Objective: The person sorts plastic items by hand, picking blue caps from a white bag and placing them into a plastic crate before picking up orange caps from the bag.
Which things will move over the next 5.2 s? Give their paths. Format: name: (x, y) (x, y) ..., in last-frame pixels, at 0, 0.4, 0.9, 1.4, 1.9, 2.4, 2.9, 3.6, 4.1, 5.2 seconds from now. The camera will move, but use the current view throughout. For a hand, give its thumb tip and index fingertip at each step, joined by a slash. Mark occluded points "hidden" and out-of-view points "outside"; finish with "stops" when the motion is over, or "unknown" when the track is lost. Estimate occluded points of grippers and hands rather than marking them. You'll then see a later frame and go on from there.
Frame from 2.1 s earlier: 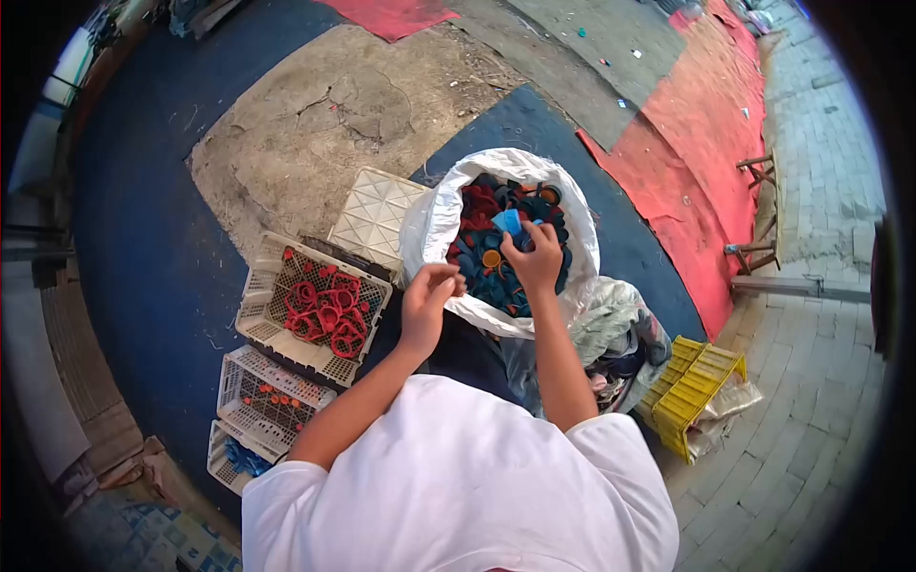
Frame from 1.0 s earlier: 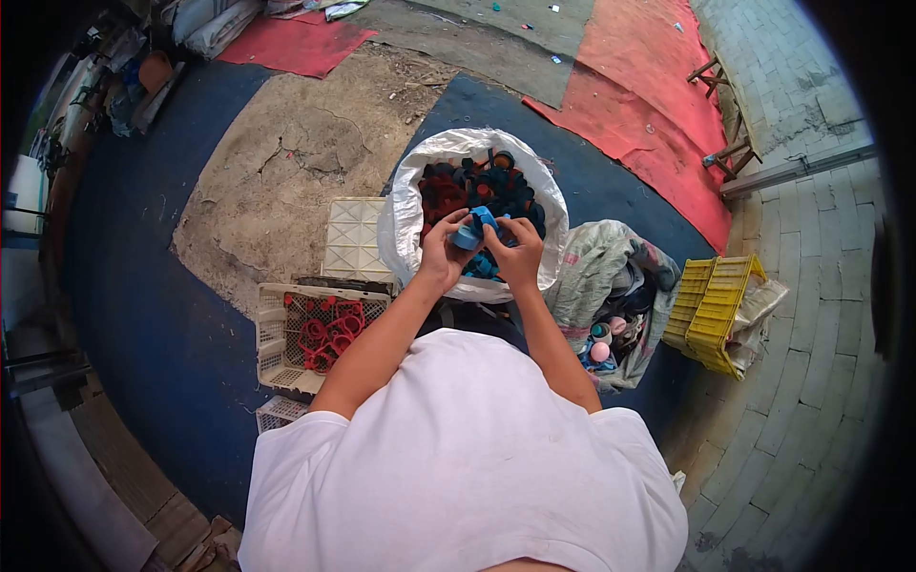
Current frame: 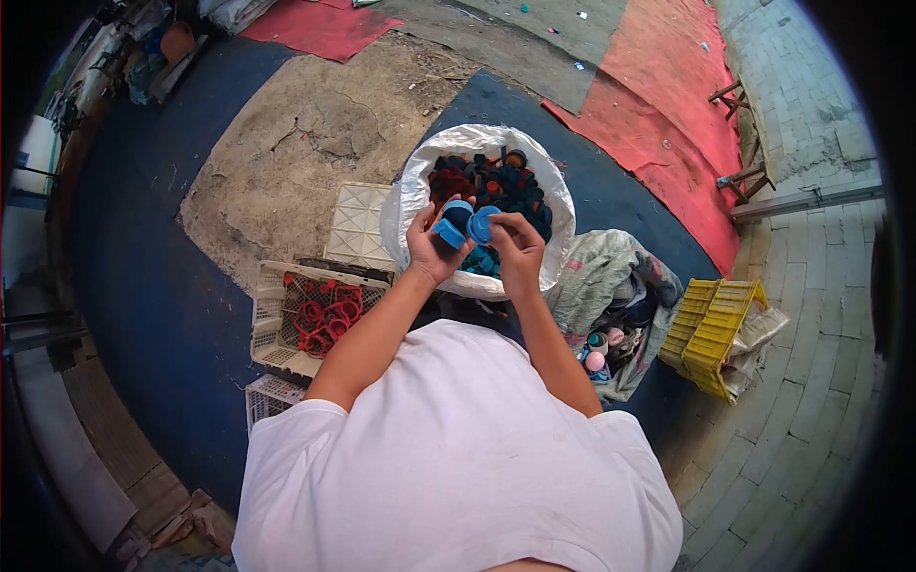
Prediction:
bunch of blue plastic caps: (461, 226) (456, 227) (458, 221) (446, 221) (455, 228) (444, 241) (399, 310) (341, 464) (347, 544) (335, 541)
left hand: (431, 203)/(457, 196) (426, 204)/(454, 197) (427, 201)/(456, 192) (424, 201)/(455, 191) (426, 204)/(455, 190) (398, 228)/(430, 200) (356, 323)/(376, 289) (327, 479)/(321, 454) (346, 555)/(332, 547) (341, 554)/(335, 541)
right hand: (491, 227)/(492, 217) (484, 227)/(485, 220) (483, 218)/(490, 190) (467, 240)/(454, 221) (495, 212)/(487, 185) (482, 216)/(462, 189) (414, 287)/(393, 268) (328, 455)/(315, 443) (333, 540)/(321, 532) (323, 536)/(324, 529)

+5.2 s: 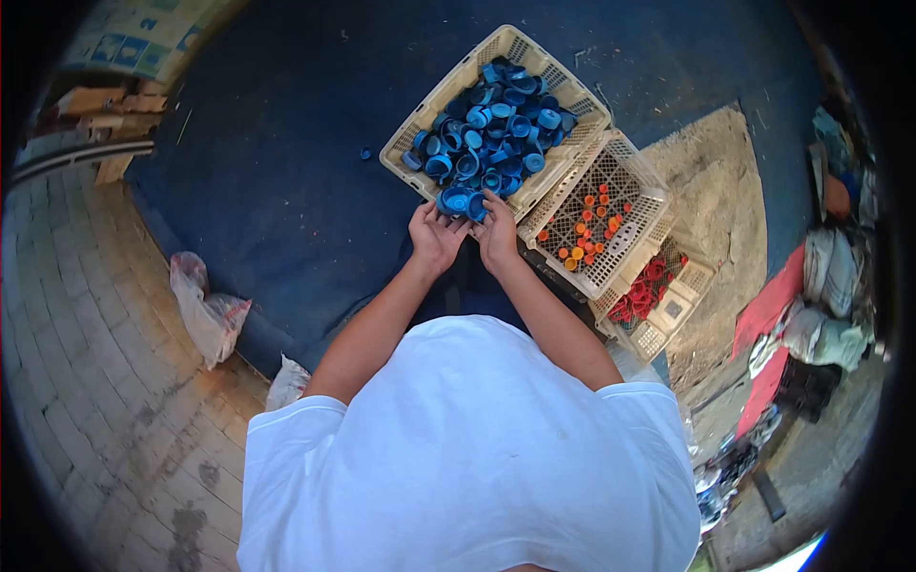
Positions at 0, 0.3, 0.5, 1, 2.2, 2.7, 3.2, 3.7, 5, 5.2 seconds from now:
left hand: (430, 200)/(451, 192) (419, 194)/(439, 193) (414, 192)/(433, 192) (423, 185)/(440, 189) (627, 412)/(625, 416) (641, 441)/(637, 445) (660, 449)/(654, 456) (676, 461)/(671, 472) stops
right hand: (490, 201)/(483, 188) (480, 199)/(478, 191) (469, 197)/(465, 191) (493, 221)/(483, 213) (573, 449)/(574, 441) (599, 477)/(600, 475) (659, 480)/(661, 481) (660, 454)/(658, 461) (649, 485)/(649, 486) (648, 493)/(648, 492)

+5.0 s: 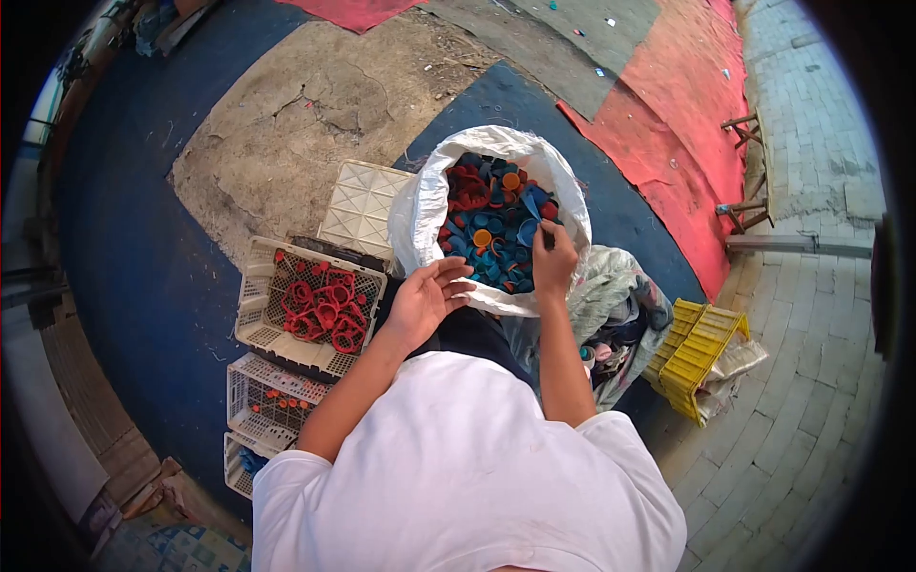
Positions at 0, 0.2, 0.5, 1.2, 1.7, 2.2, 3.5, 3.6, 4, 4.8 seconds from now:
light blue cap with long strap and lid: (528, 222) (528, 236) (521, 243) (498, 249) (490, 243) (440, 261) (446, 255) (446, 254) (440, 253) (429, 257)
flat round blue cap: hidden hidden hidden hidden hidden (506, 242) (488, 236) (477, 247) (470, 256) (462, 260)
left hand: (432, 264)/(461, 261) (447, 251)/(474, 251) (470, 229)/(481, 232) (445, 203)/(463, 201) (448, 210)/(496, 210) (417, 226)/(464, 212) (430, 222)/(471, 208) (434, 223)/(472, 209) (430, 222)/(467, 209) (419, 225)/(461, 211)
right hand: (542, 228)/(546, 223) (549, 244)/(549, 242) (553, 261)/(556, 256) (553, 273)/(556, 263) (450, 277)/(452, 250) (524, 223)/(531, 210) (485, 259)/(491, 237) (472, 271)/(475, 250) (531, 239)/(538, 225) (547, 227)/(559, 216)

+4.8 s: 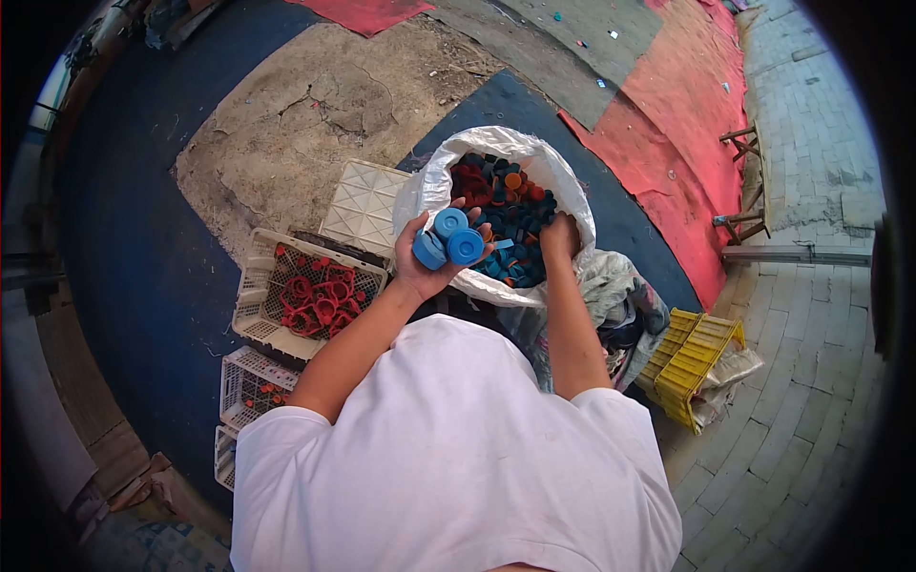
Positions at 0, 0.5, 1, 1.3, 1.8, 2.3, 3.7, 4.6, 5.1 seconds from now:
light blue cap with long strap and lid: (434, 243) (438, 241) (438, 243) (443, 241) (451, 238) (431, 236) (303, 502) (305, 546) (302, 537)
flat round blue cap: (465, 247) (469, 245) (465, 248) (472, 245) (488, 233) (472, 226) (301, 486) hidden hidden
deep blue plastic cap: hidden (552, 212) (478, 220) (488, 219) (496, 204) (492, 185) (272, 477) (277, 534) (278, 526)
left hand: (425, 211)/(465, 200) (430, 209)/(470, 198) (431, 208)/(470, 197) (437, 206)/(475, 193) (448, 205)/(481, 185) (424, 202)/(455, 177) (277, 507)/(266, 487) (292, 551)/(282, 540) (294, 540)/(286, 529)
right hand: (546, 226)/(559, 216) (542, 224)/(563, 207) (470, 241)/(481, 211) (492, 222)/(502, 196) (519, 203)/(511, 189) (504, 188)/(488, 178) (272, 476)/(267, 465) (272, 533)/(272, 528) (275, 533)/(276, 524)

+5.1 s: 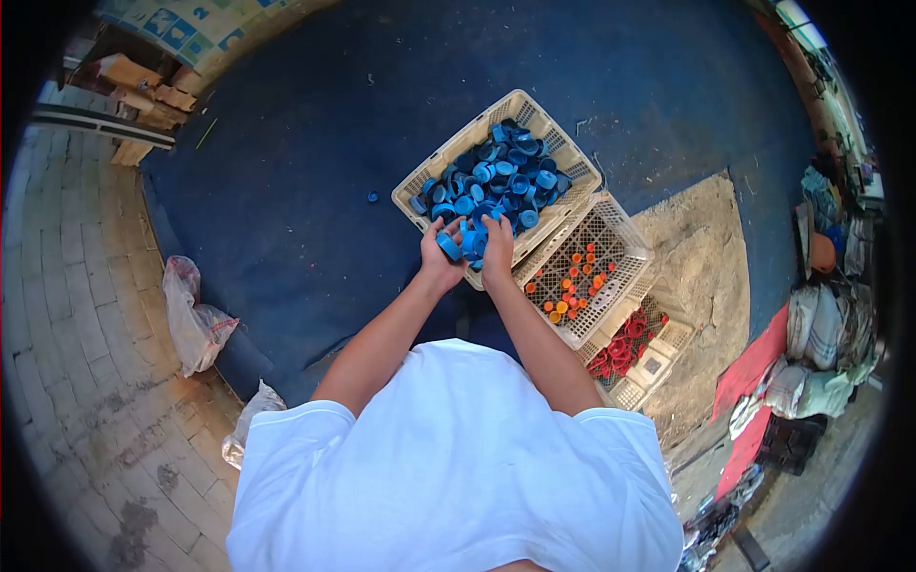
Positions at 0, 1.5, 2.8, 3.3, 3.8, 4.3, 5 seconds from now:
left hand: (439, 218)/(464, 216) (441, 188)/(456, 194) (564, 405)/(562, 411) (599, 447)/(597, 452) (637, 497)/(631, 496) (642, 506)/(647, 504) (639, 507)/(640, 511)
right hand: (485, 216)/(484, 210) (506, 240)/(502, 236) (532, 467)/(535, 463) (555, 501)/(557, 497) (598, 524)/(599, 522) (622, 537)/(625, 536) (593, 518)/(591, 527)

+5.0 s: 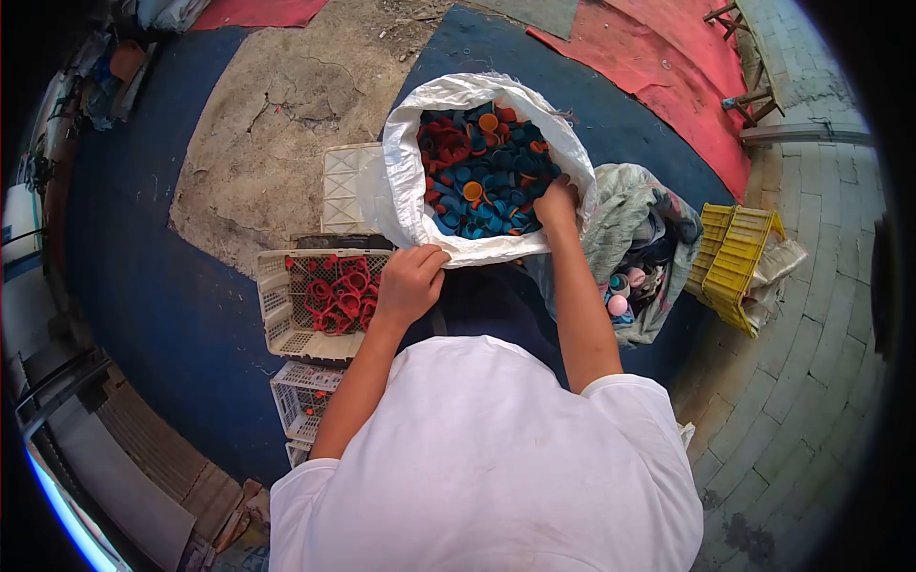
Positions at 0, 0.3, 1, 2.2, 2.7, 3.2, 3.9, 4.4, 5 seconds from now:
domed blue cap with cross slit: hidden hidden (543, 190) (419, 279) (419, 283) (419, 286) (427, 288) (416, 275) (423, 273)
light blue cap with short strap: hidden hidden hidden hidden hidden (477, 183) (429, 259) (409, 298) (415, 297)
left hand: (439, 269)/(446, 257) (443, 267)/(449, 254) (445, 257)/(450, 236) (390, 256)/(412, 256) (393, 260)/(414, 260) (393, 263)/(414, 261) (380, 254)/(417, 220) (362, 274)/(390, 240) (371, 268)/(399, 235)
right hand: (542, 199)/(561, 182) (547, 201)/(562, 189) (541, 197)/(553, 175) (449, 202)/(447, 183) (451, 206)/(448, 184) (479, 190)/(485, 171) (439, 295)/(418, 261) (447, 223)/(454, 217) (454, 210)/(455, 206)

